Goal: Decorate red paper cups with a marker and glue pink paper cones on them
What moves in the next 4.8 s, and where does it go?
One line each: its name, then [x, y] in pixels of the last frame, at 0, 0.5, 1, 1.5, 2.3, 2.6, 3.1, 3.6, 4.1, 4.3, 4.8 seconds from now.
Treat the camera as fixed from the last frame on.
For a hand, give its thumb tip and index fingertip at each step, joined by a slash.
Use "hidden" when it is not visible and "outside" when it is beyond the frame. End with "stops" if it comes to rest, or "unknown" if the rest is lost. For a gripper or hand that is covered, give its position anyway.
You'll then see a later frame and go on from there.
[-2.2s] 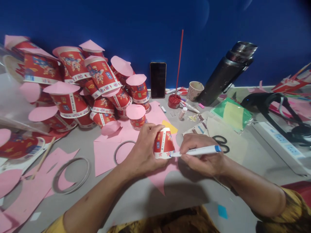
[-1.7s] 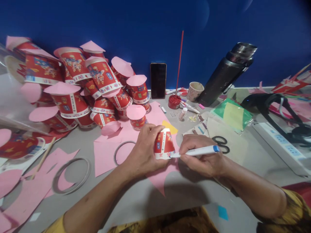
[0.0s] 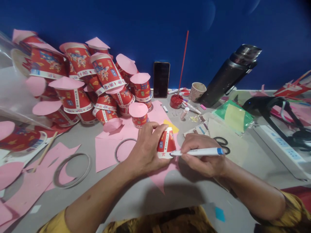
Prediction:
white marker with blue end: [198, 152] [200, 151] [199, 151] [199, 152] [197, 153] [197, 153] [199, 151] [197, 151] [199, 137] [182, 132] [185, 130]
left hand: [170, 153]/[170, 128] [171, 154]/[170, 128] [172, 154]/[170, 128] [171, 154]/[170, 128] [171, 153]/[170, 128] [171, 153]/[170, 128] [172, 153]/[170, 128] [173, 154]/[171, 128] [170, 152]/[170, 122] [171, 155]/[170, 121] [162, 153]/[166, 121]
right hand: [183, 154]/[184, 159] [184, 152]/[186, 158] [184, 152]/[185, 158] [183, 153]/[184, 159] [183, 154]/[185, 161] [182, 155]/[185, 161] [184, 153]/[186, 159] [183, 153]/[185, 159] [186, 137]/[182, 131] [174, 166]/[172, 125] [180, 166]/[178, 119]

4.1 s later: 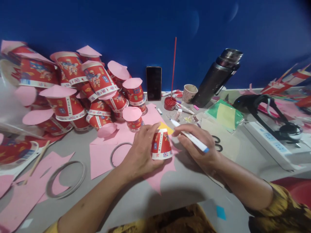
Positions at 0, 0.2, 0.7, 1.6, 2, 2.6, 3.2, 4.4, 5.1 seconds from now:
white marker with blue end: [190, 137] [175, 133] [177, 131] [196, 138] [195, 145] [192, 147] [191, 148] [192, 149] [191, 150]
left hand: [165, 154]/[163, 124] [166, 156]/[163, 123] [157, 155]/[159, 124] [161, 152]/[162, 126] [162, 152]/[162, 126] [159, 154]/[163, 128] [159, 154]/[162, 128] [162, 153]/[162, 127] [163, 156]/[162, 128]
right hand: [178, 138]/[174, 132] [169, 166]/[166, 126] [174, 166]/[170, 121] [185, 142]/[181, 141] [179, 148]/[179, 149] [177, 149]/[178, 151] [177, 150]/[178, 153] [177, 152]/[177, 154] [175, 154]/[176, 156]

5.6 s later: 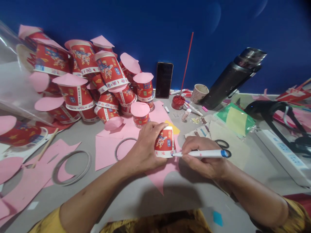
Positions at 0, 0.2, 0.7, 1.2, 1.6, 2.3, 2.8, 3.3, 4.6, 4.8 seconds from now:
white marker with blue end: [200, 154] [202, 153] [204, 152] [204, 153] [206, 149] [205, 151] [204, 152] [204, 154] [201, 154] [201, 153]
right hand: [183, 155]/[185, 159] [185, 154]/[186, 158] [186, 152]/[187, 156] [185, 153]/[187, 158] [188, 148]/[190, 154] [187, 151]/[190, 157] [187, 152]/[189, 158] stops

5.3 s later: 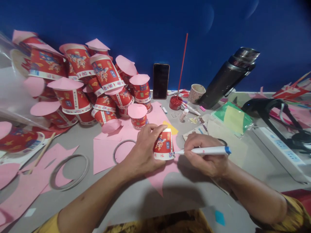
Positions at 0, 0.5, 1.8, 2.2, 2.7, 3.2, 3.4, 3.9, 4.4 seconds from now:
white marker with blue end: [203, 151] [196, 160] [195, 162] [195, 162] [195, 163] [196, 164] [193, 163] [198, 161] [199, 159]
right hand: [185, 151]/[188, 156] [177, 161]/[179, 164] [177, 163]/[178, 167] [178, 162]/[180, 167] [177, 164]/[179, 167] [177, 164]/[179, 167] [177, 163]/[178, 167] [179, 161]/[180, 165] [181, 157]/[183, 163]

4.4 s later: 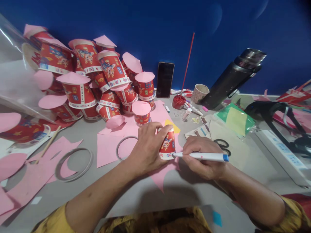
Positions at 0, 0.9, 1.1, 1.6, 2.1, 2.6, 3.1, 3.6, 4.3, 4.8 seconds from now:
red paper cup with white rim: [167, 144] [167, 144] [167, 144] [167, 144] [168, 144] [169, 144] [169, 145] [166, 143] [165, 138] [163, 134]
white marker with blue end: [202, 156] [198, 158] [197, 158] [199, 157] [199, 156] [198, 157] [196, 157] [204, 145] [200, 122] [207, 131]
left hand: [173, 152]/[172, 128] [173, 151]/[172, 128] [173, 151]/[172, 129] [173, 152]/[173, 128] [172, 152]/[174, 130] [174, 153]/[176, 129] [174, 153]/[176, 130] [170, 155]/[173, 126] [165, 151]/[168, 120] [167, 146]/[164, 118]
right hand: [184, 154]/[186, 159] [180, 158]/[183, 163] [180, 159]/[182, 163] [182, 157]/[184, 162] [181, 155]/[183, 160] [181, 156]/[183, 161] [180, 156]/[182, 161] [186, 145]/[187, 147] [192, 119]/[190, 123] [195, 130]/[192, 129]

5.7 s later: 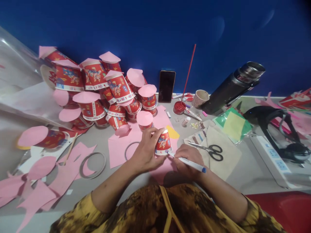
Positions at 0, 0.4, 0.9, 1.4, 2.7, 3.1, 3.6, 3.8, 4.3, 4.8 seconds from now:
white marker with blue end: [188, 162] [186, 161] [186, 161] [195, 149] [185, 161] [185, 161] [186, 161] [186, 163] [185, 163] [184, 163]
left hand: [165, 153]/[166, 129] [166, 154]/[166, 130] [165, 154]/[166, 130] [158, 152]/[165, 128] [162, 153]/[165, 130] stops
right hand: [174, 157]/[173, 160] [172, 156]/[172, 159] [172, 155]/[173, 159] [183, 145]/[182, 145] [173, 158]/[171, 158] [172, 158]/[171, 158] [172, 157]/[171, 159] [173, 159]/[172, 160] stops

